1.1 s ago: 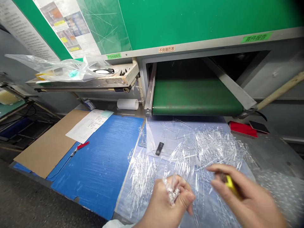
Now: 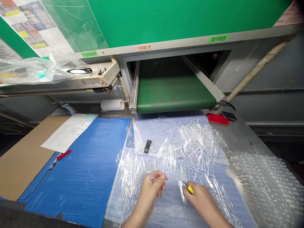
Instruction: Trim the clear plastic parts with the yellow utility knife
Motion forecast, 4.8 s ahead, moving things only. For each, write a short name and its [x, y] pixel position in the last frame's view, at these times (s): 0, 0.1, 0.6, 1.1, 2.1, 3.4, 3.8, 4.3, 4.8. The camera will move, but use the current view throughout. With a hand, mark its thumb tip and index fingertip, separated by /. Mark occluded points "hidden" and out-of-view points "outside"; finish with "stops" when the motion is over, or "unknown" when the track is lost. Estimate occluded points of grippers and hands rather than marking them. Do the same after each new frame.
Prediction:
yellow-handled cutter: [191, 190] [198, 192] [193, 193] [193, 183] [199, 186] [185, 194] [200, 175] [187, 191] [185, 178]
bunch of clear plastic parts: [154, 177] [157, 176] [168, 167] [156, 157] [157, 173] [175, 214] [177, 206] [155, 173] [157, 171]
left hand: [167, 172]/[167, 180] [172, 173]/[170, 178] [182, 168]/[178, 168] [169, 158]/[167, 157] [170, 167]/[169, 173] outside [192, 220]/[179, 226] [169, 171]/[169, 171] [171, 168]/[170, 173]
right hand: [182, 186]/[186, 195] [181, 178]/[185, 189] [175, 176]/[181, 189] [174, 170]/[177, 180] [180, 175]/[187, 189] [171, 183]/[171, 188] [185, 159]/[184, 162] [170, 181]/[177, 190] [176, 176]/[175, 185]

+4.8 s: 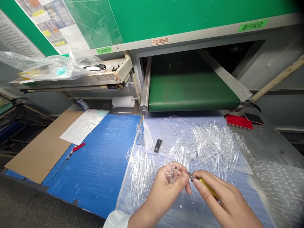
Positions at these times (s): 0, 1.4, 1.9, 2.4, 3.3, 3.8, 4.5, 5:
yellow-handled cutter: [205, 185] [207, 184] [221, 182] [254, 200] [211, 204] [211, 205] [217, 201] [222, 176]
bunch of clear plastic parts: [172, 174] [176, 179] [177, 184] [178, 181] [179, 175] [178, 175] [164, 165] [185, 187]
left hand: [189, 172]/[187, 177] [191, 176]/[188, 185] [199, 188]/[195, 196] [179, 179]/[185, 177] [200, 181]/[193, 181] [198, 177]/[196, 182] [178, 162]/[179, 168] [209, 201]/[211, 208]
right hand: [195, 181]/[193, 190] [195, 181]/[191, 183] [204, 172]/[205, 178] [245, 193]/[255, 206] [193, 186]/[194, 202] [190, 193]/[187, 207] [195, 193]/[202, 209] [198, 170]/[217, 184]

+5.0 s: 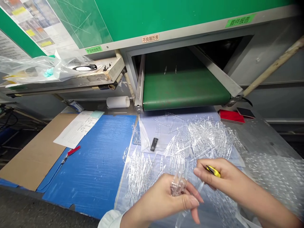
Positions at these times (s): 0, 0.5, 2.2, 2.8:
yellow-handled cutter: [213, 171] [202, 186] hidden [245, 190]
bunch of clear plastic parts: [178, 184] [167, 175] [171, 187] [171, 176]
left hand: [200, 197]/[203, 204] [187, 177]/[186, 182] [195, 196]/[190, 206] [188, 175]/[193, 180]
right hand: [190, 167]/[209, 179] [191, 186]/[190, 197] unknown

